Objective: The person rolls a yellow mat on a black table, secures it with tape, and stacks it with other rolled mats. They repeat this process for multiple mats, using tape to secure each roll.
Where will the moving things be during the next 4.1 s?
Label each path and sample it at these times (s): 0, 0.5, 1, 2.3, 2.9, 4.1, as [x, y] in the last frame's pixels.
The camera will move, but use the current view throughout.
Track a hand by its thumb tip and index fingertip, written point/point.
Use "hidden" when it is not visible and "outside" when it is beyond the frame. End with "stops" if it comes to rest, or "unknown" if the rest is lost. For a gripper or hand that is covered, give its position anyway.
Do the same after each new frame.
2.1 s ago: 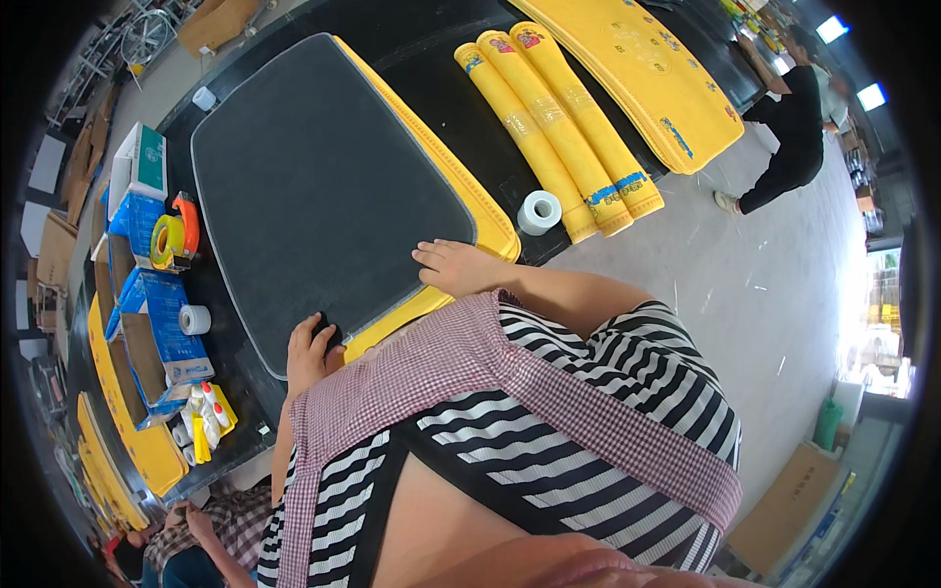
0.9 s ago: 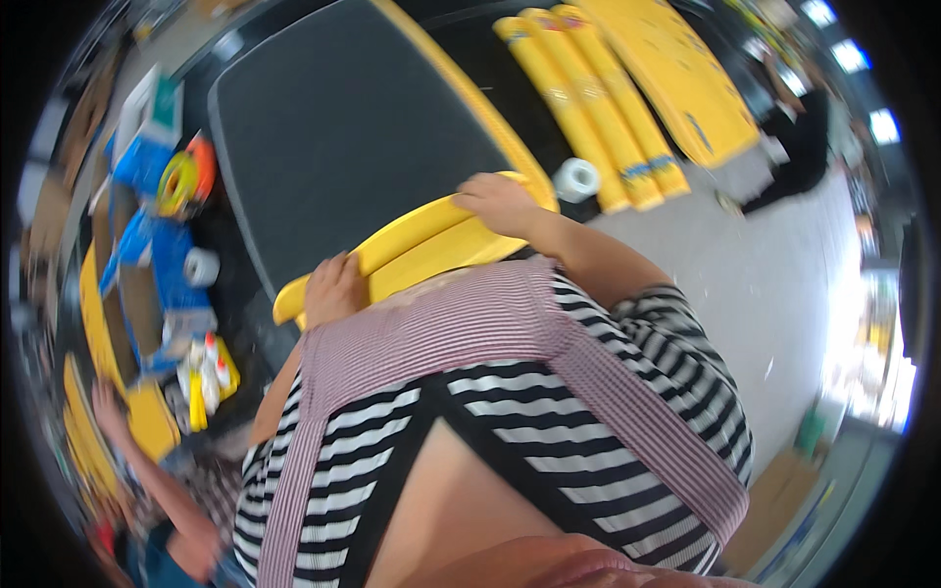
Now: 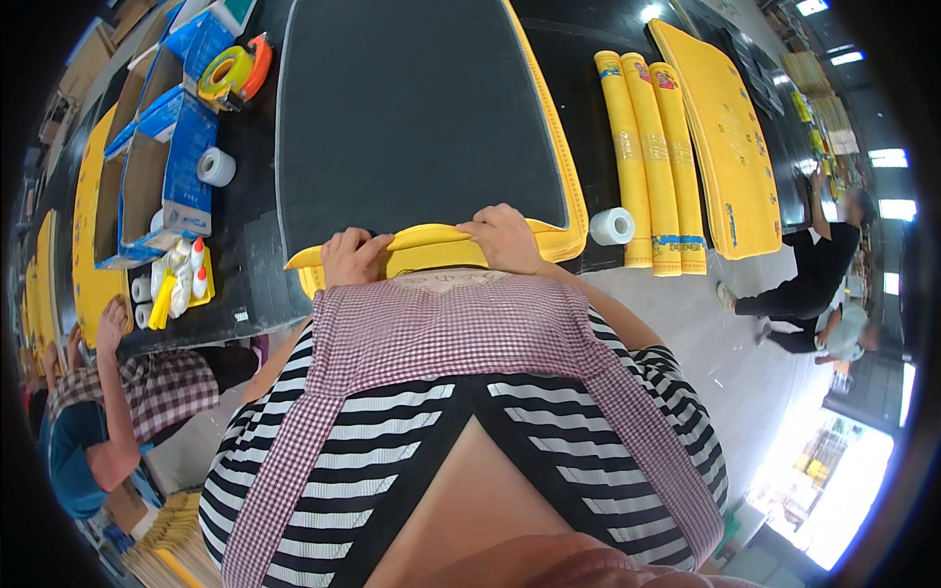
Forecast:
yellow mat with black backing: [412, 129] [410, 128] [410, 125] [416, 137] [416, 104] [426, 98]
left hand: [385, 258]/[387, 236] [384, 246]/[388, 238] [381, 227]/[369, 222] [339, 230]/[329, 229] [330, 235]/[307, 243] [313, 230]/[309, 227]
right hand: [472, 241]/[461, 226] [472, 231]/[461, 228] [472, 215]/[474, 204] [505, 206]/[501, 199] [495, 214]/[502, 210] [506, 215]/[503, 205]

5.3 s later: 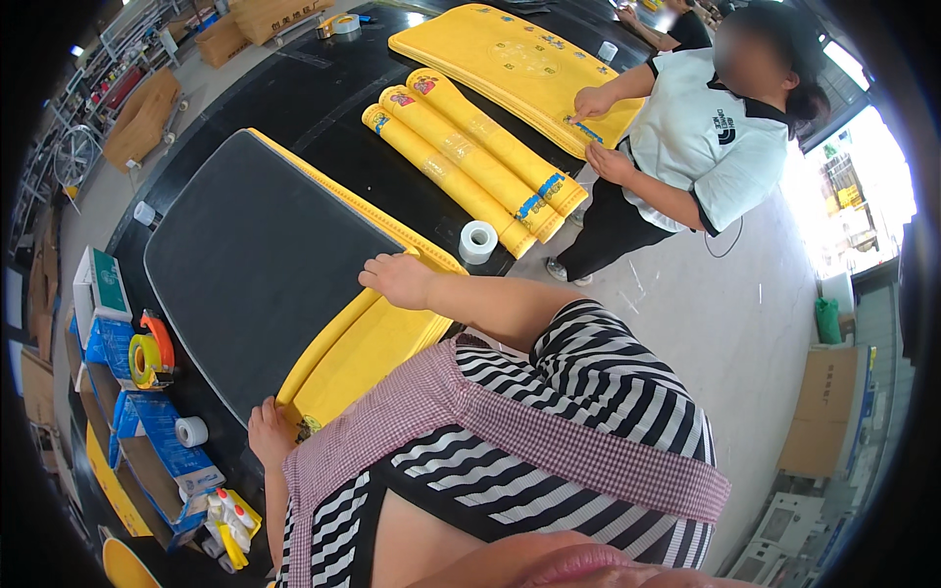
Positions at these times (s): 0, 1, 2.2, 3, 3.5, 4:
yellow mat with black backing: [257, 268] [257, 260] [250, 247] [262, 254] [251, 260] [241, 245]
left hand: [279, 410]/[270, 403] [264, 390]/[262, 384] unknown
right hand: [384, 288]/[372, 284] [364, 305]/[353, 261] [326, 239]/[322, 205] [400, 223]/[389, 209] [320, 312]/[295, 275] [282, 285]/[267, 253]

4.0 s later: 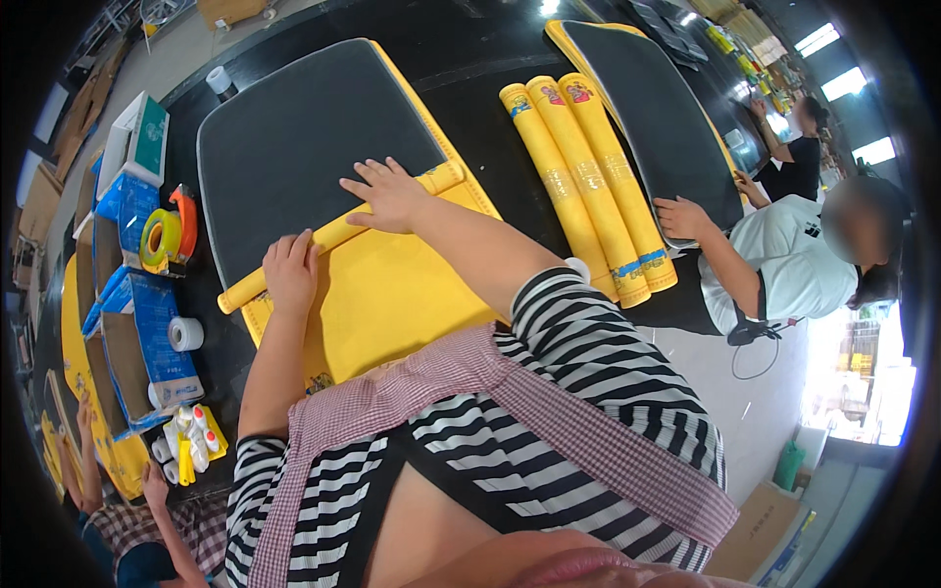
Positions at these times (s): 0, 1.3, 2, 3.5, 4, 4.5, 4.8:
yellow mat with black backing: [321, 159] [347, 244] [320, 221] [321, 217] [321, 204] [317, 215] [336, 284]
left hand: [316, 248]/[308, 228] [368, 309]/[349, 271] [265, 300]/[250, 293] [326, 264]/[314, 246] [340, 252]/[322, 230] [336, 262]/[321, 243] [369, 343]/[351, 322]
right hand: [349, 222]/[345, 179] [405, 298]/[388, 263] [418, 207]/[418, 189] [381, 236]/[370, 209] [376, 230]/[367, 201] [379, 243]/[375, 211] [413, 320]/[397, 286]

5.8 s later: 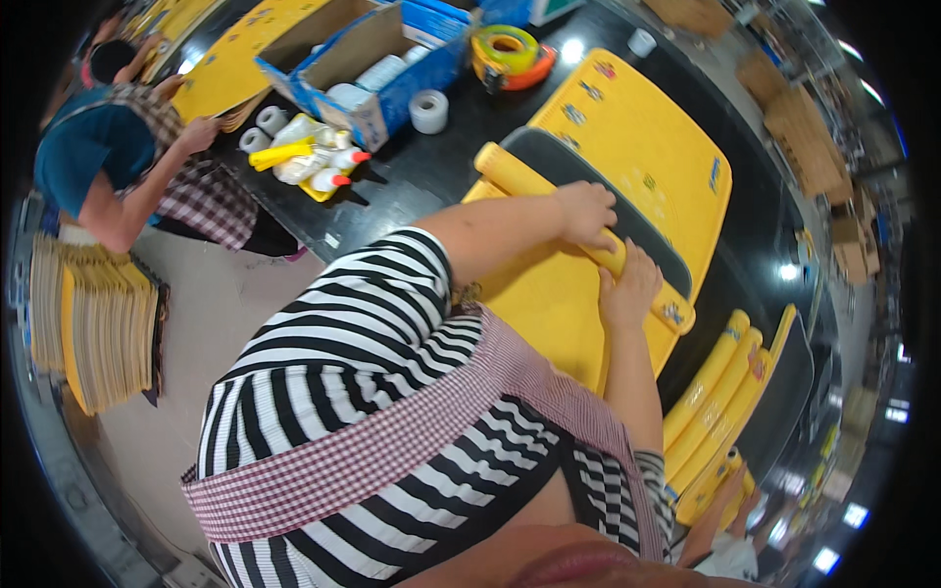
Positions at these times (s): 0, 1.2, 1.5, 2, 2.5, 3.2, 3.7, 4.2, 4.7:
yellow mat with black backing: [591, 228] [576, 266] [571, 275] [572, 267] [568, 258] [594, 235] [607, 222] [539, 320] [556, 315]
left hand: [608, 252]/[601, 225] [469, 197]/[459, 180] [458, 203]/[450, 185] [490, 178]/[487, 151] [535, 292]/[557, 255] [614, 214]/[615, 191] [559, 210]/[589, 184] [491, 319]/[519, 285] [533, 327]/[570, 308]
right hand: [604, 270]/[629, 241] [660, 357]/[658, 354] [649, 372]/[656, 369] [582, 329]/[615, 306] [580, 333]/[622, 311] [604, 283]/[635, 257] [615, 267]/[642, 243] [557, 364]/[584, 343] [587, 325]/[607, 319]

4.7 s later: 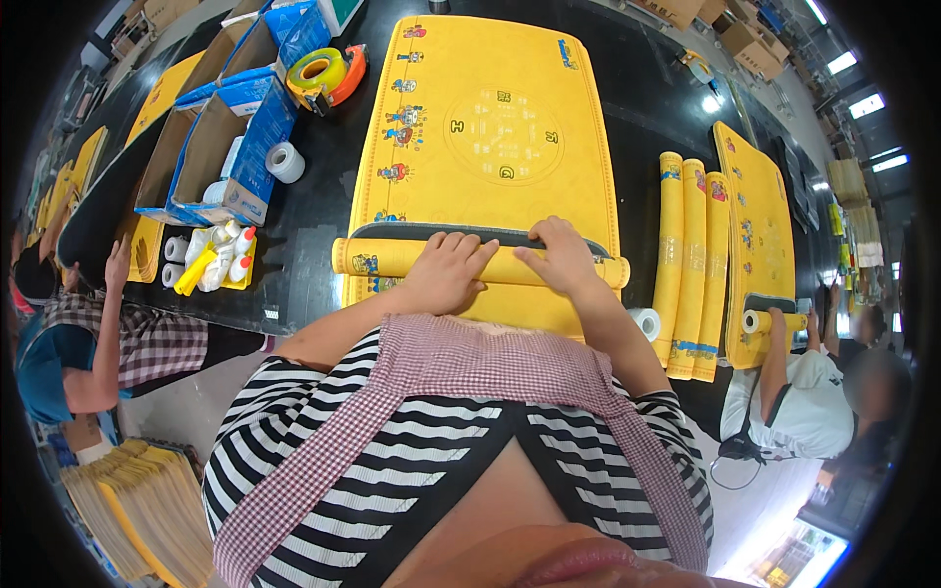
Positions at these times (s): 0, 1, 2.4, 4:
yellow mat with black backing: [485, 260] [485, 257] [483, 249] [476, 281]
roll of clear tape: [644, 325] [661, 270] [514, 195] [491, 308]
left hand: [476, 284]/[494, 246] [473, 282]/[488, 241] [497, 203]/[503, 194] [485, 259]/[497, 249]
right hand: [523, 251]/[540, 235] [643, 266]/[653, 249] [511, 197]/[504, 187] [486, 305]/[507, 237]

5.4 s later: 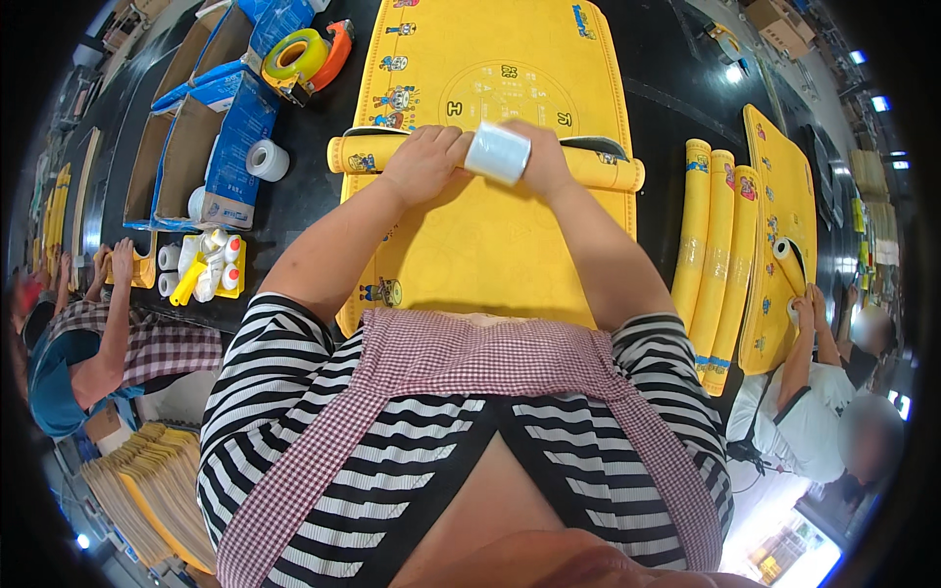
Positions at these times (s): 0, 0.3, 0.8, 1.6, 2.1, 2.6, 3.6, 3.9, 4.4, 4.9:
yellow mat with black backing: [485, 159] [482, 265] [482, 180] [477, 253] [482, 169] [490, 138] [745, 286] [742, 302] stops
roll of clear tape: [497, 153] [501, 309] [503, 139] [500, 292] [509, 117] [495, 280] [710, 294] [643, 297] [643, 291] [658, 293]
left hand: [460, 177]/[467, 142] [464, 277]/[468, 240] [476, 216]/[478, 177] [466, 267]/[470, 225] [474, 202]/[480, 154] [483, 157]/[466, 126] [405, 300]/[411, 277] [370, 293]/[360, 267] [362, 286]/[354, 265] [351, 255]/[349, 247]
right hand: [490, 161]/[489, 144] [494, 299]/[488, 266] [491, 148]/[492, 129] [493, 285]/[487, 252] [501, 131]/[503, 113] [481, 247]/[471, 230] [720, 295]/[722, 282] [664, 300]/[659, 293] [657, 286]/[667, 272] [600, 285]/[632, 259]

